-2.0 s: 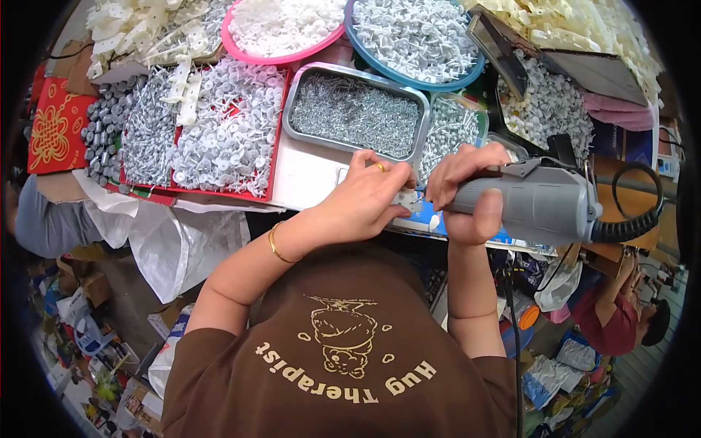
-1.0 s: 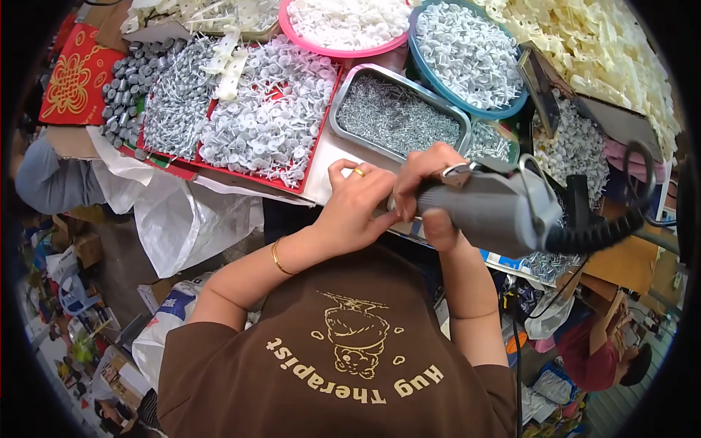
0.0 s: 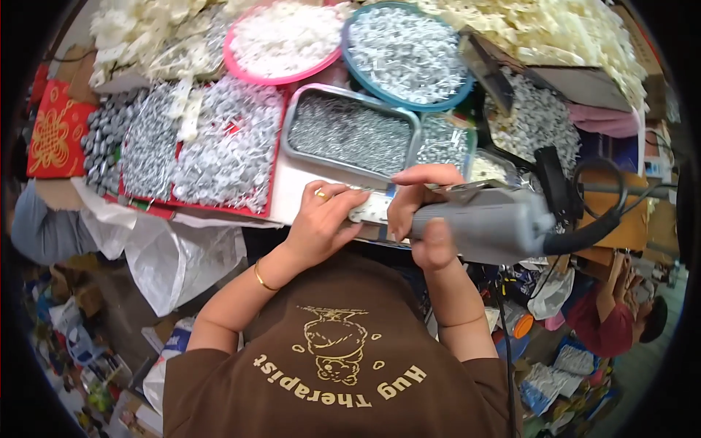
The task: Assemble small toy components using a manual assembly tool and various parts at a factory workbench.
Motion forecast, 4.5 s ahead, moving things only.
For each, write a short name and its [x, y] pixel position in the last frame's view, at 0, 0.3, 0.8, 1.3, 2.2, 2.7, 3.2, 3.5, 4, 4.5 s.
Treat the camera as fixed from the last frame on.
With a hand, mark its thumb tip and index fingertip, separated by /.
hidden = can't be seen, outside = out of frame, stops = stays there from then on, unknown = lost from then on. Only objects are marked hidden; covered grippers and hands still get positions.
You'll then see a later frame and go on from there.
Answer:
gray electric screwdriver: [484, 224] [590, 120] [548, 120] stops
cream gearbox base plate: [191, 116] [191, 116] [191, 116] [191, 118] [380, 208] [382, 211] [379, 214] [382, 210] [375, 212] [375, 212]
thin metal axle: hidden hidden hidden hidden [425, 203] [408, 215] [393, 225] [385, 231] stops
left hand: [361, 225]/[367, 197] [336, 215]/[350, 190] [133, 236]/[134, 222] [209, 127]/[188, 119] [358, 222]/[365, 205] [361, 223]/[369, 212] [372, 223]/[369, 212] [373, 223]/[371, 211] [256, 134]/[255, 132] [257, 132]/[249, 129]
right hand: [429, 220]/[405, 173] [574, 102]/[578, 107] [545, 152]/[546, 154] [527, 203]/[531, 206] [463, 190]/[454, 195] [433, 199]/[429, 205] [389, 242]/[396, 236] [443, 180]/[451, 176] [435, 185]/[433, 181] [393, 209]/[401, 206]

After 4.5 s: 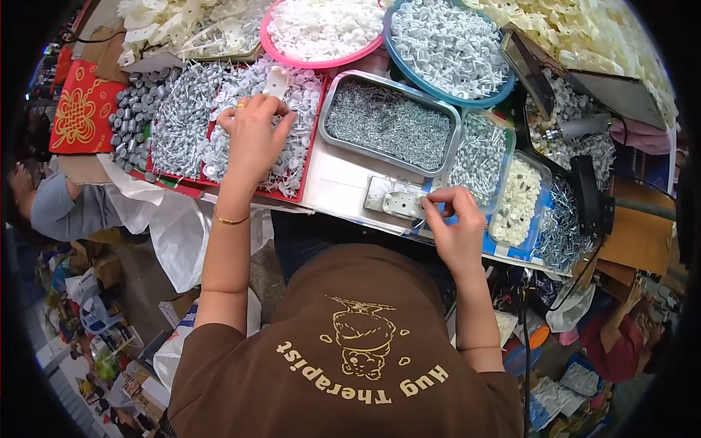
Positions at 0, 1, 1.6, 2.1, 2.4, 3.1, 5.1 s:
left hand: [291, 118]/[283, 115] [405, 199]/[404, 192] [406, 202]/[406, 196] [343, 69]/[341, 64] [325, 45]/[319, 44] [347, 128]/[358, 125] [406, 203]/[402, 195]
right hand: [426, 204]/[434, 202] [424, 210]/[431, 208] [423, 207]/[427, 207] [440, 67]/[459, 73] [445, 71]/[455, 74] [408, 129]/[404, 124] [402, 134]/[401, 124]

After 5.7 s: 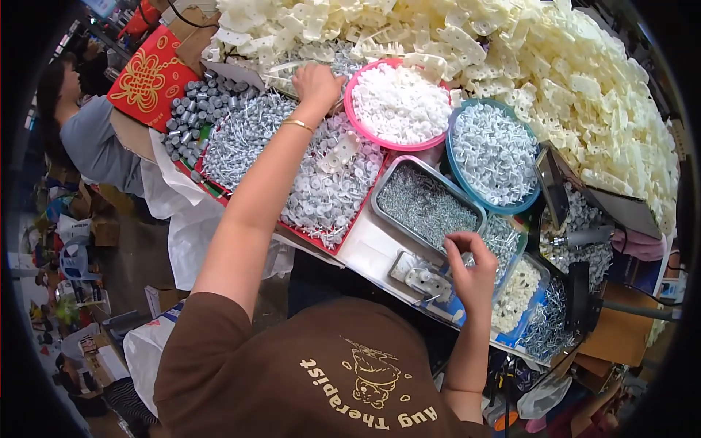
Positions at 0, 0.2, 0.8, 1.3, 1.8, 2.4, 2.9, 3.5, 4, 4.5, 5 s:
left hand: [341, 78]/[327, 79] [332, 82]/[322, 77] [407, 233]/[411, 225] [402, 289]/[408, 284] [405, 279]/[407, 272] [257, 158]/[251, 155] [252, 137]/[251, 136] [312, 165]/[310, 156] [402, 261]/[415, 255] [399, 272]/[411, 270] [404, 288]/[418, 286]
right hand: [450, 243]/[452, 237] [469, 249]/[473, 245] [429, 239]/[425, 231] [417, 284]/[418, 266] [421, 281]/[422, 270] [537, 230]/[544, 233] [558, 247]/[560, 242] [430, 293]/[434, 290] [429, 285]/[434, 281] stops

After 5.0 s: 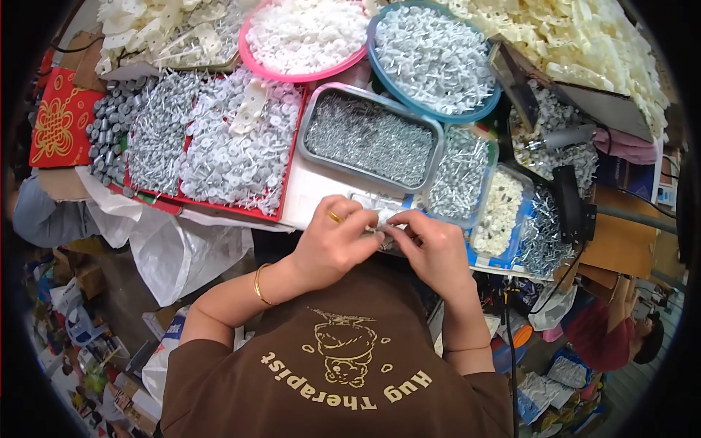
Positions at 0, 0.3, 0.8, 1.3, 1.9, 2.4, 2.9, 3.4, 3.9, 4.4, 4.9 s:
cream gearbox cover: hidden hidden hidden [498, 65] [495, 113] [485, 184] [478, 211] [437, 229] [387, 224] stops
gray metal flywheel: hidden hidden hidden hidden [224, 131] [284, 161] [348, 194] [405, 224] hidden hidden hidden
left hand: [365, 237]/[379, 231] [371, 231]/[368, 211] [263, 155]/[253, 143] [135, 145]/[132, 150] [235, 139]/[224, 122] [413, 240]/[420, 216] [410, 244]/[402, 220] [376, 240]/[373, 201] [362, 239]/[365, 203] [380, 239]/[378, 210] [375, 239]/[378, 207]
right hand: [394, 228]/[398, 220] [496, 96]/[511, 86] [525, 43]/[535, 47] [504, 86]/[508, 74] [494, 120]/[502, 118] [467, 187]/[480, 161] [457, 208]/[468, 185] [433, 227]/[449, 209] [388, 237]/[394, 208] [403, 245]/[411, 210] [406, 243]/[411, 210]

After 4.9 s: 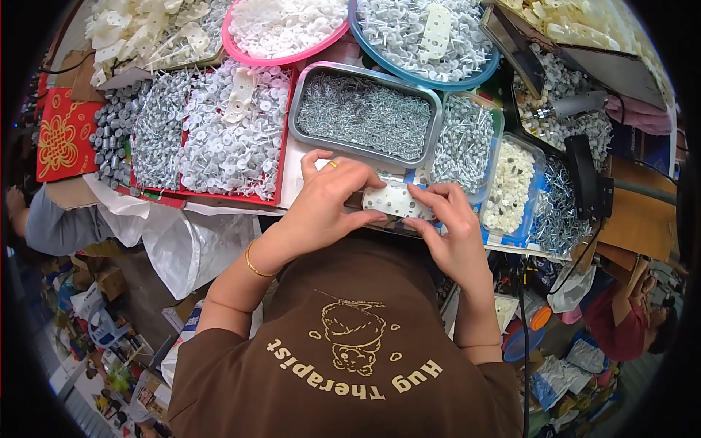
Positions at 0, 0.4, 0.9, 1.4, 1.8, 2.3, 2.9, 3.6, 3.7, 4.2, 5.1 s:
left hand: [377, 219]/[378, 185] [381, 221]/[387, 181] [383, 216]/[395, 179] [369, 210]/[385, 184] [367, 207]/[381, 185] [385, 210]/[373, 187] [366, 208]/[379, 182] [380, 136]/[376, 132] [384, 132]/[378, 131] [370, 167]/[366, 165] [390, 138]/[389, 136]
right hand: [410, 222]/[412, 186] [411, 220]/[412, 186] [410, 216]/[412, 185] [407, 212]/[413, 186] [390, 243]/[404, 221] [422, 213]/[427, 209] [492, 205]/[497, 203] [506, 201]/[511, 204] [501, 199]/[506, 200] [438, 217]/[450, 215] [408, 141]/[416, 138]

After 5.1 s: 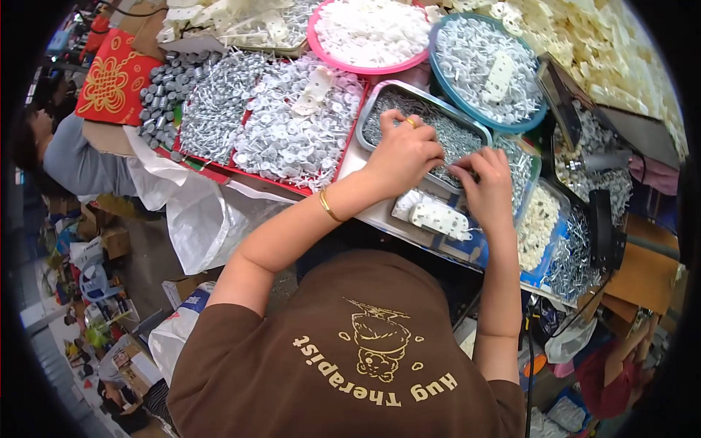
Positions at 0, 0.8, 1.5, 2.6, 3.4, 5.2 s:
gray electric screwdriver: [606, 161] [606, 161] [606, 161] [614, 158] [580, 259] [543, 217]
left hand: [439, 163]/[438, 160] [412, 220]/[408, 214] [438, 235]/[440, 229] [437, 161]/[434, 159] [451, 243]/[452, 238] [421, 232]/[416, 201]
right hand: [455, 168]/[462, 167] [460, 198]/[463, 195] [466, 169]/[469, 165] [593, 147]/[632, 154] [574, 249]/[543, 209] [496, 202]/[488, 182]

